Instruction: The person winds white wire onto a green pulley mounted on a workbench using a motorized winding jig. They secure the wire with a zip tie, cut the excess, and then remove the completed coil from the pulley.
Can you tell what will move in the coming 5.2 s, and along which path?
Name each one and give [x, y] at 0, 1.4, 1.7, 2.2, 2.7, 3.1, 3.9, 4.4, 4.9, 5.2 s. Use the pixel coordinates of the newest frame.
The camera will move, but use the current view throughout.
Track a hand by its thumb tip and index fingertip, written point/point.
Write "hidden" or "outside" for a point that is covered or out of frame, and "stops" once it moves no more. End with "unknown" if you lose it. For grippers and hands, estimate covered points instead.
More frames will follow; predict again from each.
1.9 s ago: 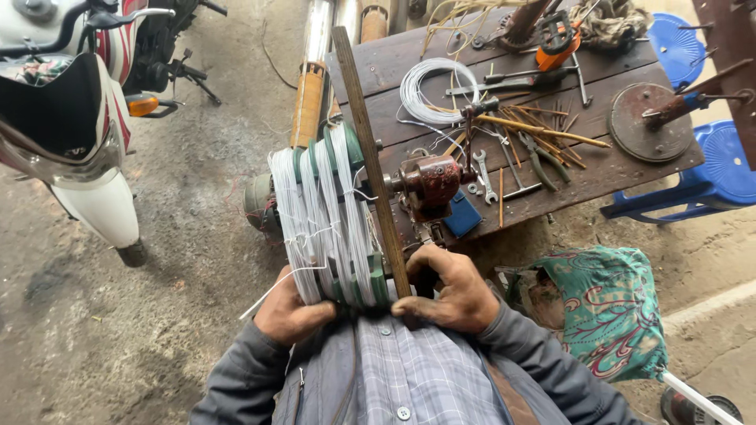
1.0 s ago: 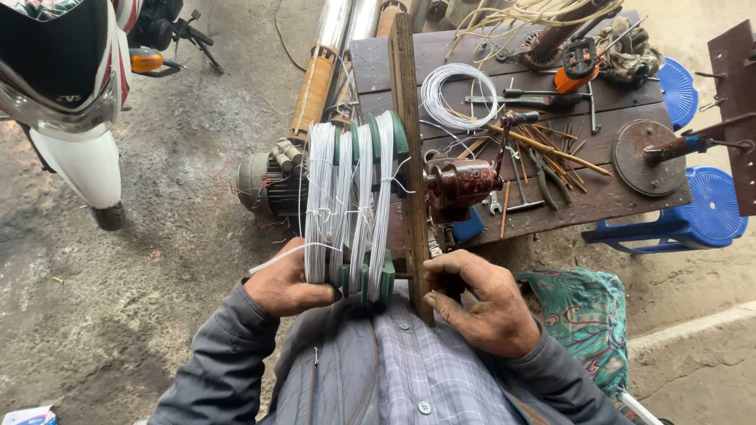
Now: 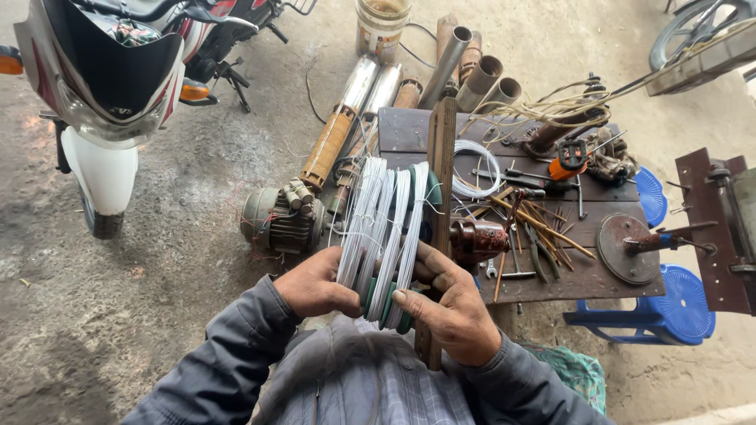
bundle of white wire coils: [383, 242] [322, 254] [311, 287] [313, 326] [333, 362] [380, 401] [532, 384] [567, 289] [548, 250] [556, 246]
green stepped pulley: [384, 302] [347, 305] [342, 332] [348, 364] [361, 405] outside outside [574, 332] [558, 285] [565, 275]
left hand: [358, 302]/[379, 273] [313, 310]/[329, 281] [321, 344]/[330, 305] [343, 385]/[344, 336] [344, 412]/[354, 368] outside/[399, 419] outside/[531, 421] [559, 335]/[556, 320] [549, 293]/[540, 277] [563, 281]/[564, 265]
right hand: [401, 295]/[399, 242] [342, 288]/[331, 248] [344, 310]/[329, 281] [333, 348]/[328, 309] [344, 376]/[346, 342] outside/[398, 386] [548, 418]/[544, 378] [590, 315]/[583, 279] [567, 263]/[555, 238] [567, 257]/[555, 239]

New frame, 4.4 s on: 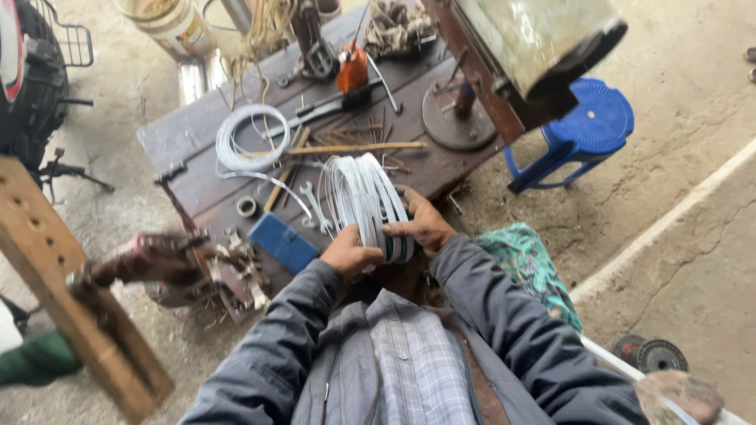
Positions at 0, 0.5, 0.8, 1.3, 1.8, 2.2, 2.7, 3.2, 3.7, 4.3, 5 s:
bundle of white wire coils: [364, 207] [346, 173] [350, 165] [355, 165] [336, 172] [326, 175] [337, 159] [314, 165] [312, 169] [322, 145] [331, 119]
green stepped pulley: [393, 244] [375, 209] [375, 198] [379, 201] [364, 202] [364, 202] [375, 180] [370, 123] [359, 126] stops
left hand: [383, 254]/[388, 237] [372, 213]/[368, 199] [371, 196]/[374, 176] [365, 192]/[358, 189] [348, 208]/[336, 214] [349, 206]/[329, 208] [366, 162]/[342, 176] [337, 196]/[327, 214] [334, 203]/[324, 223] [340, 159]/[330, 179] [352, 135]/[337, 150]
right hand: [379, 226]/[376, 186] [350, 181]/[345, 157] [356, 172]/[351, 156] [373, 165]/[369, 150] [364, 159]/[362, 153] [355, 163]/[354, 149] [363, 145]/[362, 129] [346, 147]/[339, 119] [338, 135]/[333, 110] [343, 113]/[333, 99] [356, 88]/[341, 78]

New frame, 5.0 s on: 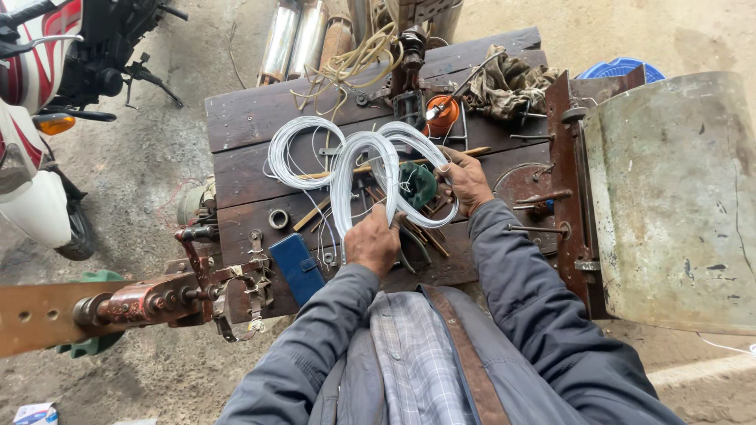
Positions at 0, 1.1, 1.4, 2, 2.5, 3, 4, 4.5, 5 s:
bundle of white wire coils: [392, 181] [415, 181] [418, 183] [422, 171] [421, 171] [418, 169] [399, 191] [389, 212] [353, 223]
left hand: [407, 209]/[385, 215] [413, 188]/[396, 201] [417, 190]/[392, 196] [412, 142]/[417, 167] [407, 146]/[412, 159] [400, 148]/[407, 164] [388, 222]/[375, 223] [383, 243]/[369, 245] [354, 287]/[332, 283]
right hand: [432, 159]/[422, 137] [446, 166]/[437, 144] [450, 175]/[445, 148] [450, 161]/[439, 136] [446, 156]/[430, 134] [445, 155]/[428, 131] [441, 185]/[436, 161] [434, 208]/[432, 183] [411, 222]/[413, 190]

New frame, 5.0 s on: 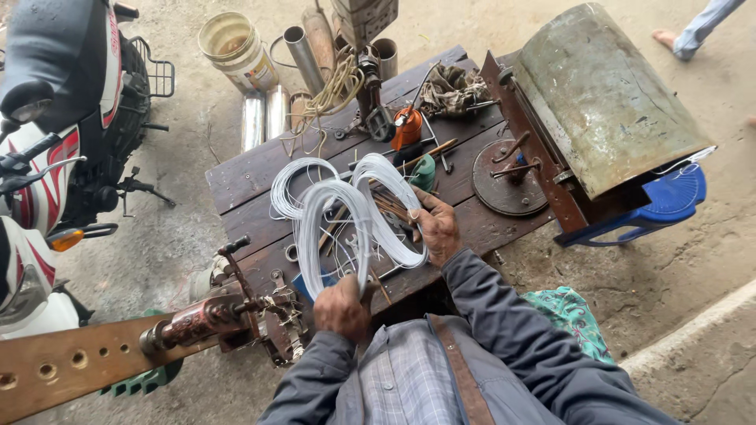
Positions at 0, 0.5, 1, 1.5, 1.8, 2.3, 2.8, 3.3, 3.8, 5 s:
bundle of white wire coils: [360, 227] [357, 254] [333, 258] [366, 258] [386, 263] [422, 276] [392, 304] [386, 306] [407, 315] [407, 292]
left hand: [378, 285]/[356, 289] [382, 313]/[374, 312] [384, 297]/[373, 294] [406, 277]/[387, 278] [414, 289]/[403, 291] [437, 315]/[425, 273] [413, 299]/[414, 280] [408, 308]/[408, 290] [364, 276]/[385, 274] [395, 310]/[388, 296]
right hand: [409, 209]/[402, 185] [369, 273]/[363, 237] [338, 345]/[328, 314] [407, 327]/[409, 308] [432, 233]/[429, 232] [474, 224]/[469, 218] [414, 323]/[421, 288] [411, 363]/[415, 314] [411, 379]/[414, 330] [403, 333]/[398, 315]

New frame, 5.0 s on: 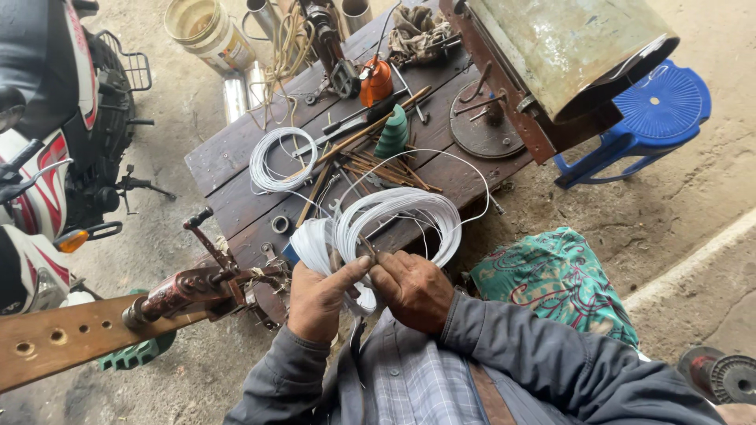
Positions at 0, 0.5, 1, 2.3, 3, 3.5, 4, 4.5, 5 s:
bundle of white wire coils: [376, 242] [340, 238] [338, 229] [340, 241] [391, 268] [420, 196] [426, 198] [420, 173] [522, 168]
left hand: [363, 261]/[358, 249] [318, 258]/[308, 256] [302, 253]/[309, 230] [329, 267]/[333, 250] [407, 290]/[417, 265] [308, 224]/[324, 194] [395, 233]/[322, 181] [386, 186]/[383, 162] [468, 197]/[479, 163]
right hand: [377, 283]/[368, 265] [431, 231]/[431, 236] [460, 203]/[427, 212] [487, 163]/[485, 162] [382, 257]/[363, 219] [476, 151]/[467, 145] [500, 168]/[492, 155] [463, 164]/[471, 131] [572, 137]/[563, 123]

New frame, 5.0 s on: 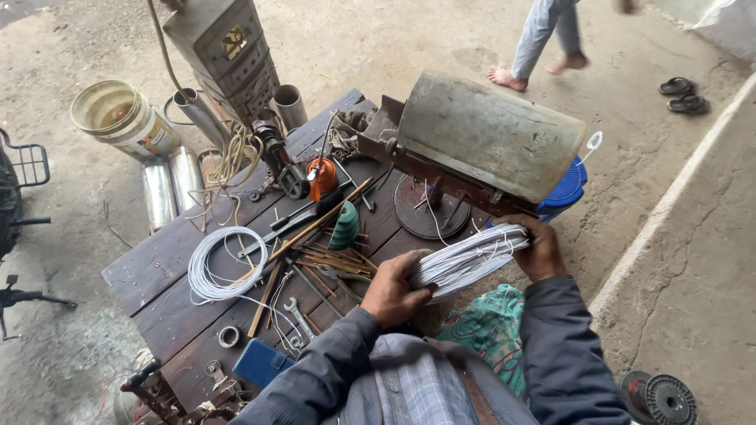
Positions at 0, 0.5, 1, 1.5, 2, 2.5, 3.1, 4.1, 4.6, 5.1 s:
bundle of white wire coils: [469, 260] [417, 211] [418, 202] [400, 210] stops
green stepped pulley: [345, 227] [342, 228] [339, 229] [336, 229] [325, 253] [280, 407] outside [57, 423] [109, 379] outside
wooden winding arm with holes: outside outside outside outside outside outside outside outside outside [113, 407]
left hand: [426, 289]/[430, 257] [366, 197]/[376, 177] [371, 194]/[347, 168] [375, 336]/[361, 321] outside outside/[251, 409] outside outside outside/[52, 421] outside
right hand: [500, 226]/[491, 216] [450, 220]/[462, 192] [447, 229]/[465, 203] [343, 257]/[326, 224] [338, 269]/[319, 258] outside outside outside outside [239, 333]/[243, 319]

